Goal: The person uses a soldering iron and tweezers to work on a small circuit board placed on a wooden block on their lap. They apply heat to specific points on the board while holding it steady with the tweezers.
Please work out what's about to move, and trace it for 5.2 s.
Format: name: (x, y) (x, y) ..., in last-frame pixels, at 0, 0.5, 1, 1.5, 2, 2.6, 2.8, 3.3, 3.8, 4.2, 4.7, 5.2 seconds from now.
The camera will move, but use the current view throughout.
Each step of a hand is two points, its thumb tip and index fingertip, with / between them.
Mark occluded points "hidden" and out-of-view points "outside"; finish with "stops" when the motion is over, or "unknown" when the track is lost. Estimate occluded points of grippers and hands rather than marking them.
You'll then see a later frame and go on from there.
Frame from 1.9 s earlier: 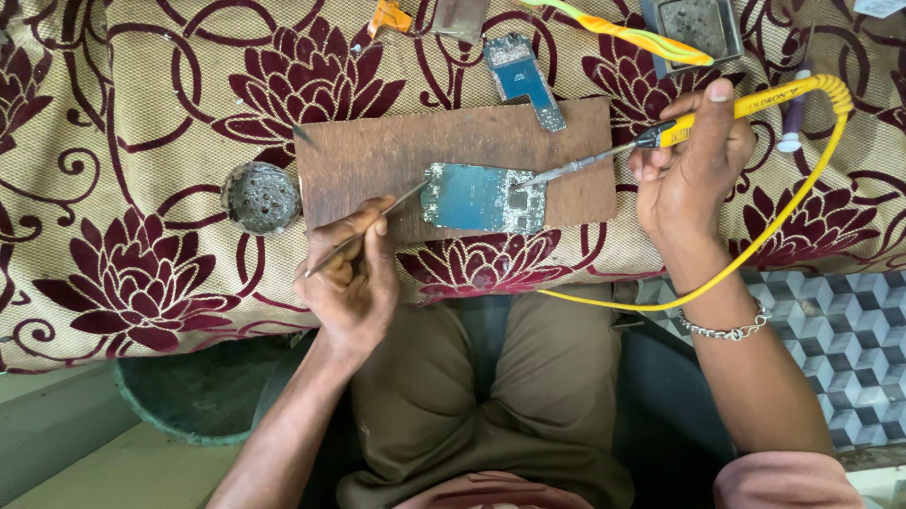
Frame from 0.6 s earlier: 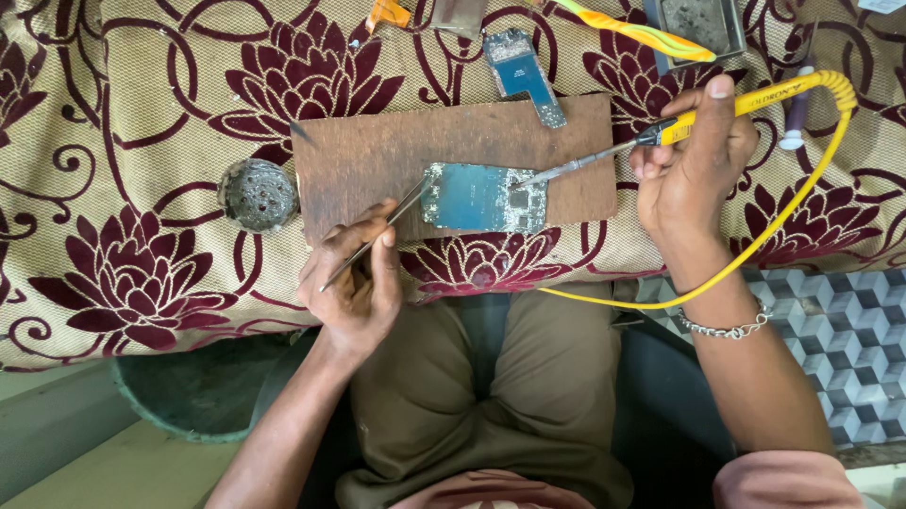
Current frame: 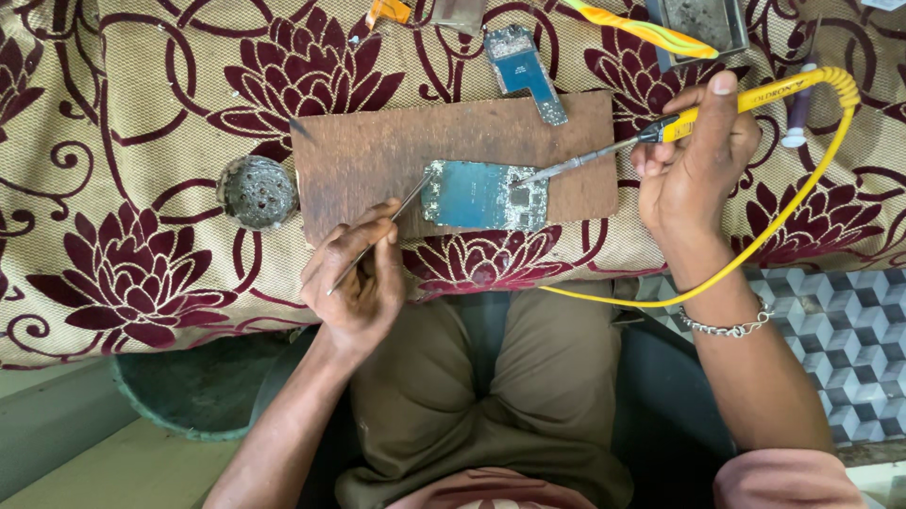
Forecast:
yellow soldering iron: (675, 127) (676, 127) (676, 127) (679, 126) (690, 125) (692, 135) (693, 136) (694, 139) (692, 148) (688, 146) (688, 142) (697, 133)
metal tweezers: (379, 235) (368, 228) (380, 235) (411, 256) (438, 251) (444, 252) (445, 249) (448, 247) (452, 251) (450, 250) (450, 247) (458, 242)
rectangular blue circuit board: (486, 195) (486, 195) (486, 195) (490, 193) (506, 194) stops
left hand: (386, 221)/(379, 218) (379, 217)/(368, 214) (388, 217)/(380, 219) (419, 227)/(410, 238) (438, 243)/(435, 244) (443, 249)/(444, 243) (443, 250)/(446, 244) (442, 255)/(450, 243) (447, 267)/(456, 246) (451, 257)/(452, 245) (453, 253)/(452, 241) (453, 253)/(460, 236)
right hand: (736, 80)/(678, 124) (739, 79)/(677, 123) (740, 79)/(680, 124) (747, 79)/(682, 122) (763, 92)/(696, 118) (767, 97)/(697, 129) (774, 98)/(702, 130) (773, 104)/(704, 127) (764, 109)/(701, 134) (761, 107)/(696, 132) (762, 105)/(692, 129) (772, 96)/(705, 121)

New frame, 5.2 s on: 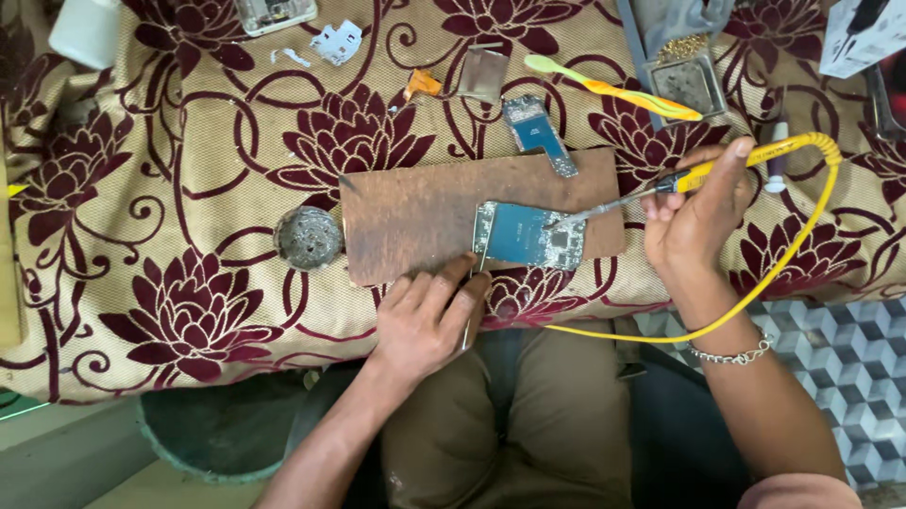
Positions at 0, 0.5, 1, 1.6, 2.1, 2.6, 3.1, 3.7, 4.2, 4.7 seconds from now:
right hand: (752, 146)/(696, 168) (750, 141)/(692, 165) (752, 138)/(693, 159) (765, 140)/(700, 157) (769, 143)/(700, 164) (765, 144)/(697, 165) (773, 143)/(705, 158) stops

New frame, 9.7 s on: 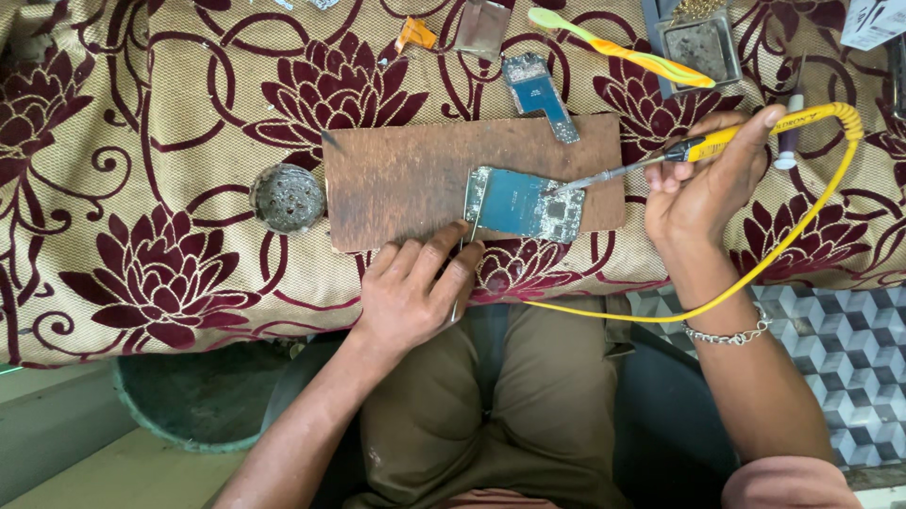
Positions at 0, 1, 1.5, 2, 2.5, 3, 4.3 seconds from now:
yellow soldering iron: (701, 147) (700, 149) (704, 146) (700, 148) (697, 149) (704, 148) (723, 140)
left hand: (462, 260)/(474, 241) (462, 259)/(474, 242) (462, 258)/(474, 241) (462, 259)/(474, 242) (460, 258)/(474, 241) (461, 259)/(473, 242) (474, 262)/(468, 260)
right hand: (788, 114)/(706, 140) (787, 112)/(707, 140) (784, 118)/(706, 144) (787, 111)/(707, 140) (781, 119)/(705, 141) (790, 111)/(708, 139) (821, 108)/(723, 125)

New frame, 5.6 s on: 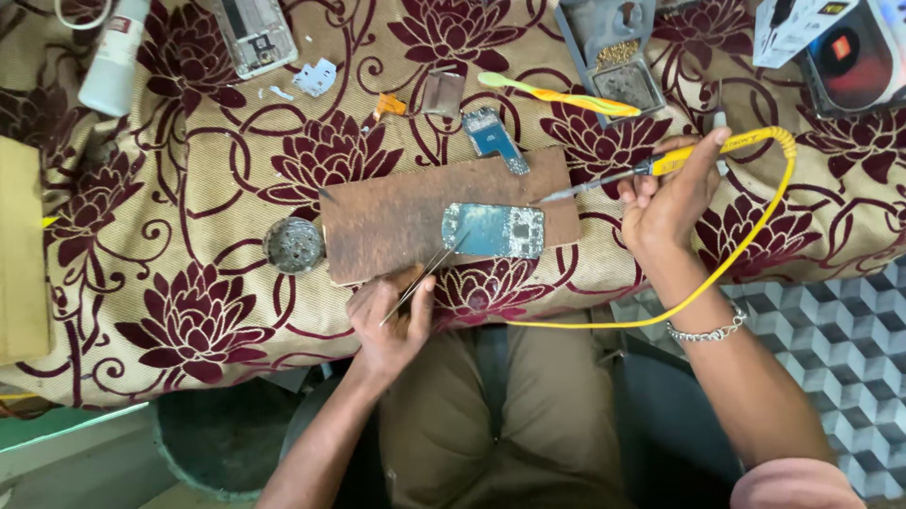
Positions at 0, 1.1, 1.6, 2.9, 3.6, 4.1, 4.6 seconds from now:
yellow soldering iron: (665, 164) (658, 166) (651, 164) stops
metal tweezers: (425, 277) (440, 287) (441, 287) (446, 285) stops
left hand: (433, 270)/(417, 268) (443, 283)/(435, 278) (443, 284)/(435, 277) (450, 284)/(439, 278) (449, 285)/(446, 277) stops
right hand: (738, 122)/(670, 144) (715, 122)/(664, 149) (706, 118)/(657, 146) (704, 118)/(653, 156) stops

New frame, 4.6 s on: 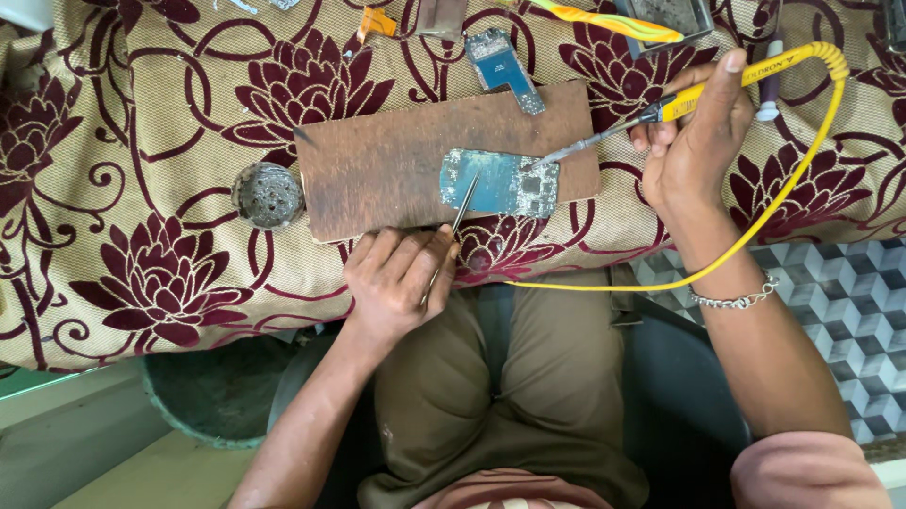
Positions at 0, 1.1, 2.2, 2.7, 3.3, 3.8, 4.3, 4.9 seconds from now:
right hand: (751, 50)/(681, 95) (754, 59)/(684, 103) (771, 58)/(695, 101) (775, 64)/(698, 101) (771, 60)/(695, 100) (773, 61)/(695, 98) (765, 59)/(692, 98) (776, 60)/(696, 98)

